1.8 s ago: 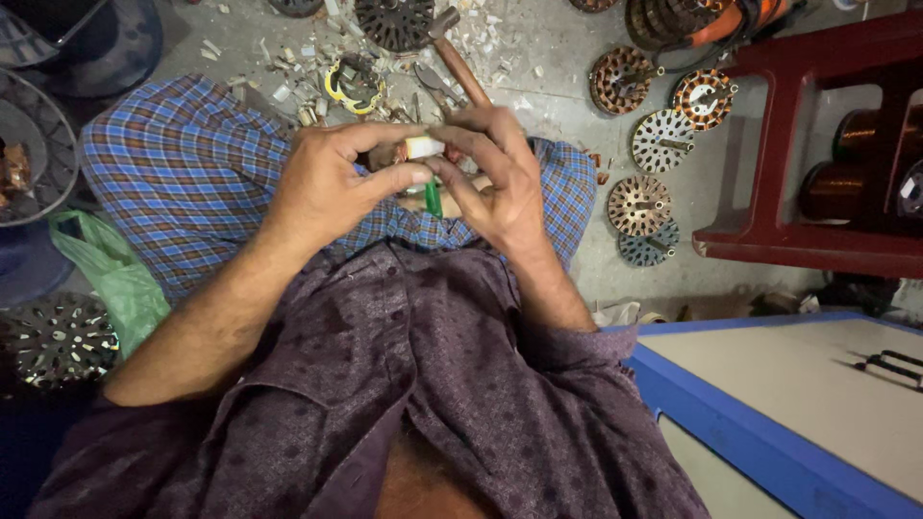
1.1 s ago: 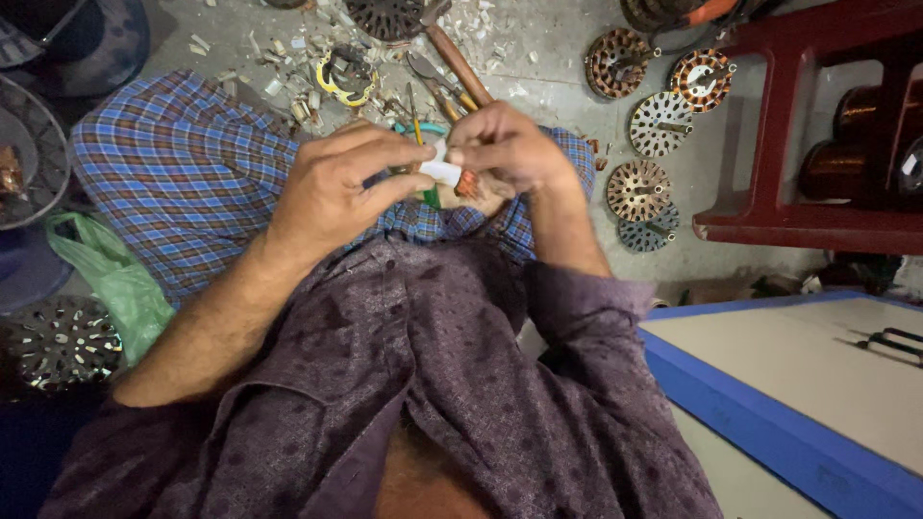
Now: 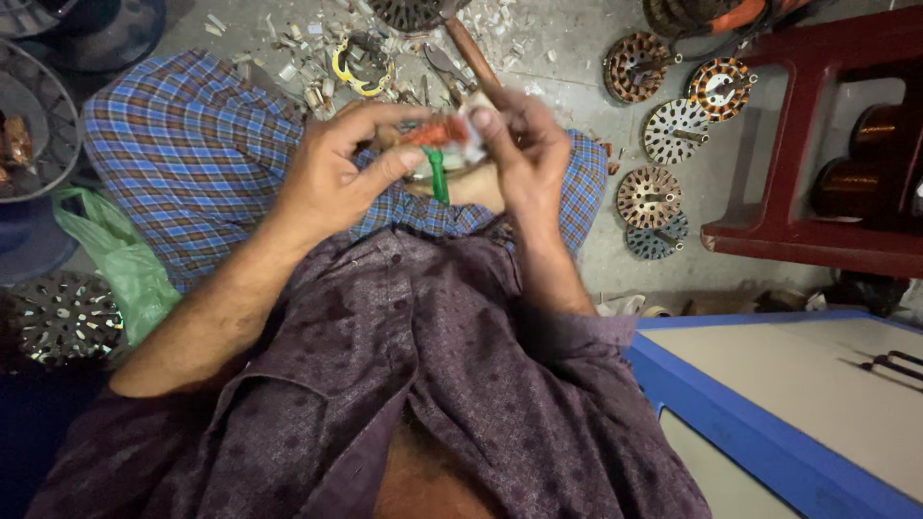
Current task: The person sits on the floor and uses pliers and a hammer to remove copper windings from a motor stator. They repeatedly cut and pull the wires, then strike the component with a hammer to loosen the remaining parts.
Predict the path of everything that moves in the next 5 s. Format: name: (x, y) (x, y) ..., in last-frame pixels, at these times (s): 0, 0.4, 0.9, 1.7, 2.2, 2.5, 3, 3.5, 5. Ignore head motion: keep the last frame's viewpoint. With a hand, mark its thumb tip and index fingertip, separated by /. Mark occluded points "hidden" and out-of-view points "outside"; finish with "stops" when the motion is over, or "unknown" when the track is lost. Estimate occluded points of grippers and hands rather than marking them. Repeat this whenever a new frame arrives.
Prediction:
copper wire bundle: (433, 134) (437, 108) (456, 107) (439, 124) (436, 114) (442, 125) (428, 114) (438, 123) (472, 138)
left hand: (417, 157)/(418, 116) (415, 152)/(410, 105) (427, 151)/(423, 123) (416, 118)/(425, 112) (415, 123)/(415, 104) (441, 158)/(434, 132) (406, 113)/(398, 95) (429, 141)/(418, 115) (422, 157)/(411, 79)
right hand: (483, 114)/(488, 89) (514, 137)/(496, 88) (475, 144)/(481, 120) (463, 126)/(464, 119) (472, 127)/(473, 107) (458, 141)/(456, 136) (462, 129)/(462, 123) (466, 131)/(466, 130) (516, 79)/(515, 80)

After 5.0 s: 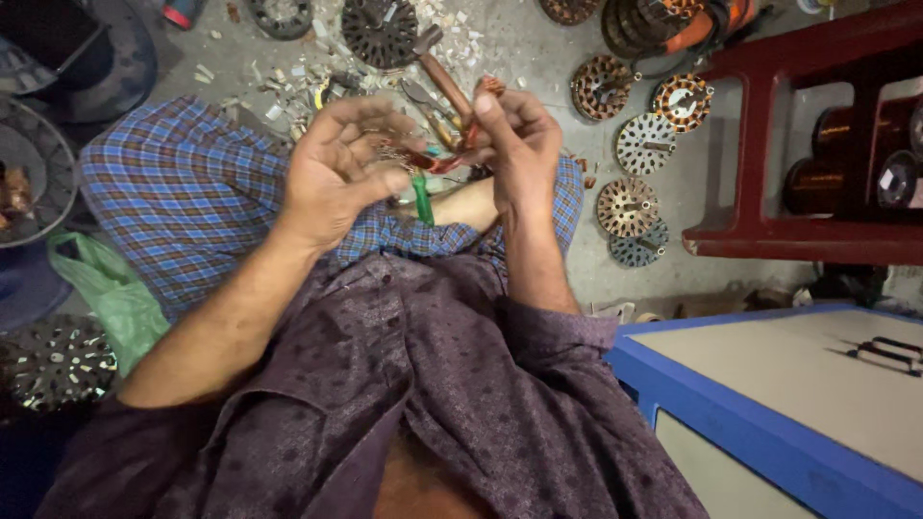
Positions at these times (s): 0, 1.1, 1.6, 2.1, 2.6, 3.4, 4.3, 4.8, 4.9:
copper wire bundle: (450, 159) (450, 165) (481, 172) hidden hidden hidden hidden hidden hidden
reddish motor stator with yellow face: (339, 91) (339, 91) (339, 91) (339, 91) (339, 91) (317, 116) (331, 79) (211, 11) (214, 17)
yellow-handled pliers: (433, 118) (433, 118) (433, 118) (433, 118) (433, 118) (433, 118) (433, 118) (398, 99) (395, 101)
green-handled screwdriver: (418, 182) (418, 182) (418, 182) (418, 182) (418, 182) (418, 182) (427, 97) (399, 77) (398, 78)
left hand: (401, 179)/(385, 108) (386, 119)/(381, 113) (417, 107)/(422, 96) (316, 112)/(318, 93) (266, 30)/(259, 14) (315, 71)/(317, 90) (370, 111)/(337, 46) (224, 7)/outside (223, 5)/outside
right hand: (486, 101)/(486, 102) (506, 124)/(519, 78) (538, 167)/(538, 145) unknown

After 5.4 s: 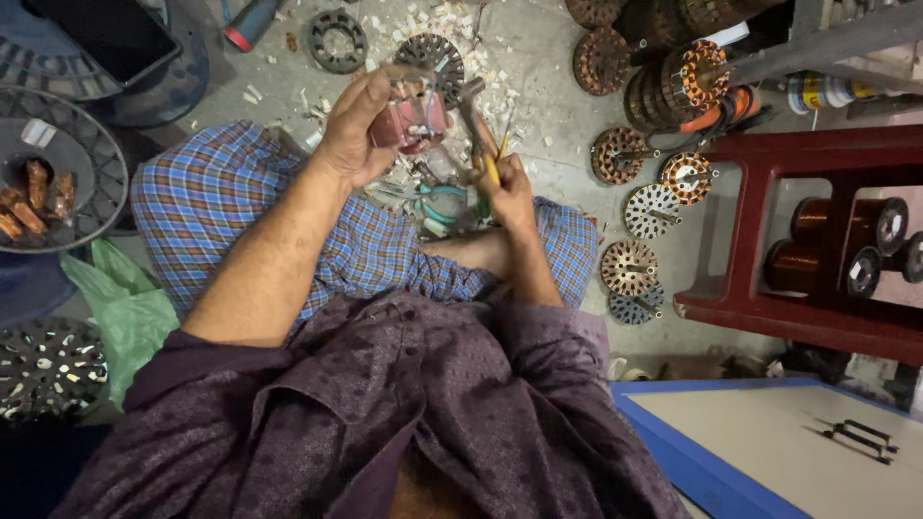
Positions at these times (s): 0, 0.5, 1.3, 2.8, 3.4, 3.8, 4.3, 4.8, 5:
reddish motor stator with yellow face: (408, 117) (420, 130) (451, 126) (407, 138) (421, 173) (423, 174) (410, 164) (384, 128) (384, 132)
yellow-handled pliers: (486, 161) (542, 131) (483, 146) (449, 213) (459, 227) (463, 232) (455, 218) (442, 196) (438, 193)
left hand: (379, 82)/(422, 75) (397, 84)/(421, 81) (426, 110)/(435, 88) (373, 76)/(434, 107) (423, 130)/(449, 154) (425, 132)/(457, 150) (421, 119)/(444, 142) (392, 76)/(424, 92) (391, 85)/(413, 97)
right hand: (476, 175)/(489, 175) (508, 206)/(524, 124) (457, 162)/(454, 142) (452, 254)/(447, 204) (451, 254)/(440, 230) (459, 262)/(429, 224) (448, 249)/(433, 240) (448, 207)/(429, 201) (428, 219)/(423, 210)

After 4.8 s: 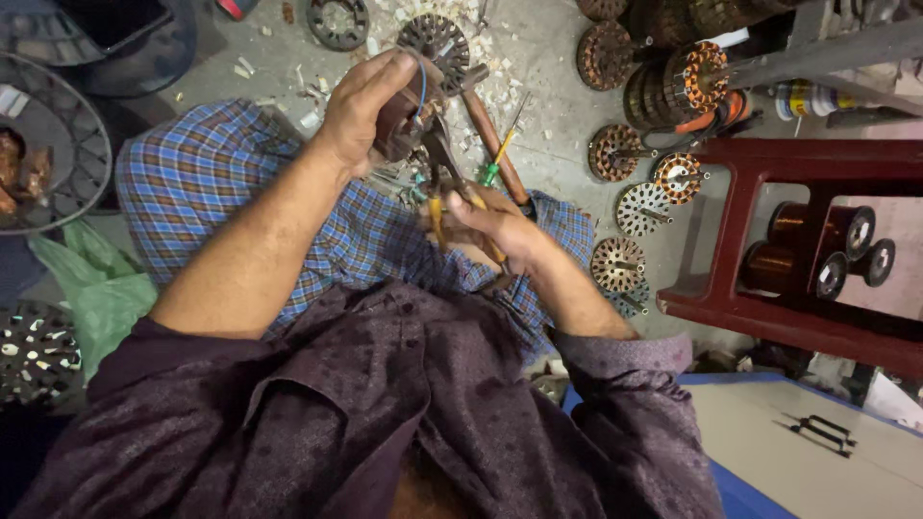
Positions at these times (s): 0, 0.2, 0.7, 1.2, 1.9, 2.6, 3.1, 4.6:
reddish motor stator with yellow face: (405, 110) (406, 115) (391, 99) (404, 123) (407, 118) (412, 152) (412, 150) (416, 140)
yellow-handled pliers: (450, 185) (444, 180) (441, 173) (420, 198) (449, 193) (457, 211) (460, 208) (464, 208)
left hand: (406, 57)/(435, 76) (404, 67)/(423, 81) (361, 36)/(411, 66) (345, 35)/(432, 99) (385, 59)/(434, 91) (428, 120)/(446, 124) (426, 126)/(445, 123) (428, 116)/(440, 114)
right hand: (454, 196)/(431, 189) (431, 207)/(424, 198) (431, 194)/(431, 190) (407, 223)/(407, 213) (442, 232)/(429, 187) (461, 246)/(441, 212) (456, 243)/(450, 203) (460, 237)/(448, 195)

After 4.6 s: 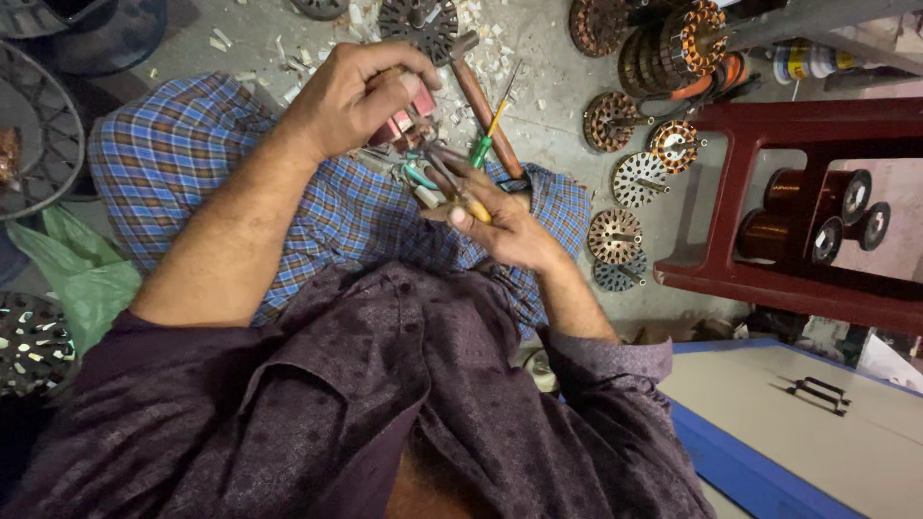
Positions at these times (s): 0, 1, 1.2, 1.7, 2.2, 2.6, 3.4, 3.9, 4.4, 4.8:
reddish motor stator with yellow face: (404, 115) (399, 122) (397, 128) (406, 118) (387, 74) (357, 63) (371, 72) (381, 80) (405, 92) (411, 89)
yellow-handled pliers: (457, 187) (446, 192) (441, 194) (442, 187) (511, 136) (514, 114) (530, 110) stops
teal-handled cutters: (412, 170) (412, 170) (412, 170) (412, 170) (412, 170) (412, 170) (457, 154) (466, 184) (465, 182) (451, 177)
left hand: (415, 88)/(428, 86) (410, 102)/(423, 94) (412, 123)/(425, 111) (409, 94)/(429, 93) (370, 46)/(406, 51) (332, 13)/(361, 22) (350, 29)/(364, 11) (375, 32)/(360, 24) (387, 77)/(409, 30) (409, 57)/(425, 47)
right hand: (453, 217)/(440, 173) (441, 217)/(431, 192) (442, 219)/(438, 195) (421, 201)/(428, 204) (492, 162)/(498, 147) (500, 128)/(531, 106) (434, 163)/(431, 174) (447, 176)/(418, 206) (436, 180)/(415, 208) (423, 181)/(413, 195)

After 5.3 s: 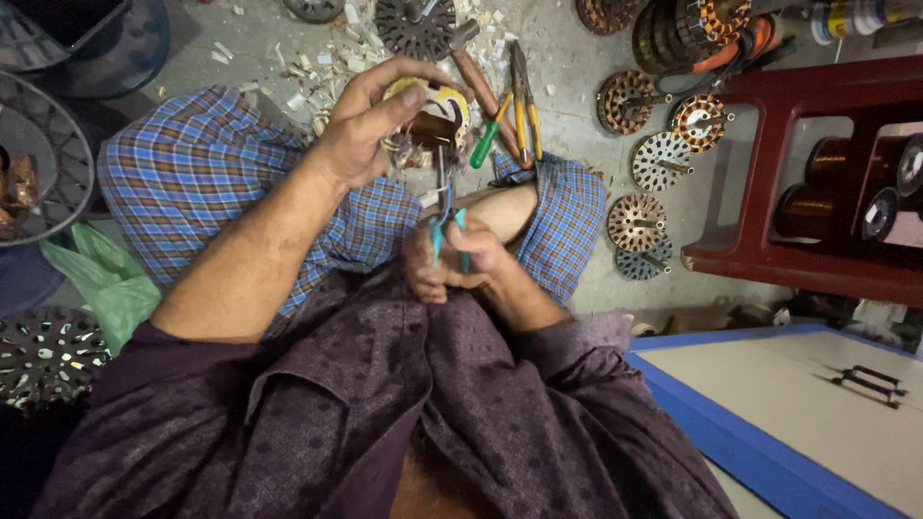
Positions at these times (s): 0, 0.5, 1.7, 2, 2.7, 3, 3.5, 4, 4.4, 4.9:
reddish motor stator with yellow face: (424, 118) (404, 101) (398, 93) (407, 111) (434, 131) (427, 98) (395, 73) (389, 67) (358, 56) (388, 102)
teal-handled cutters: (447, 216) (437, 215) (411, 206) (419, 211) (442, 222) (435, 206) (426, 183) (395, 165) (402, 177) (406, 206)
left hand: (422, 95)/(447, 80) (365, 42)/(428, 42) (394, 79)/(410, 35) (365, 61)/(419, 51) (396, 82)/(459, 78) (402, 71)/(420, 48) (350, 24)/(385, 23) (358, 48)/outside (360, 60)/outside (349, 45)/(417, 38)
right hand: (457, 228)/(432, 261) (454, 242)/(405, 249) (410, 211)/(396, 250) (453, 217)/(418, 251) (456, 233)/(408, 265) (480, 218)/(417, 238) (473, 184)/(438, 210) (436, 174)/(368, 187) (453, 196)/(398, 196) (451, 214)/(418, 247)

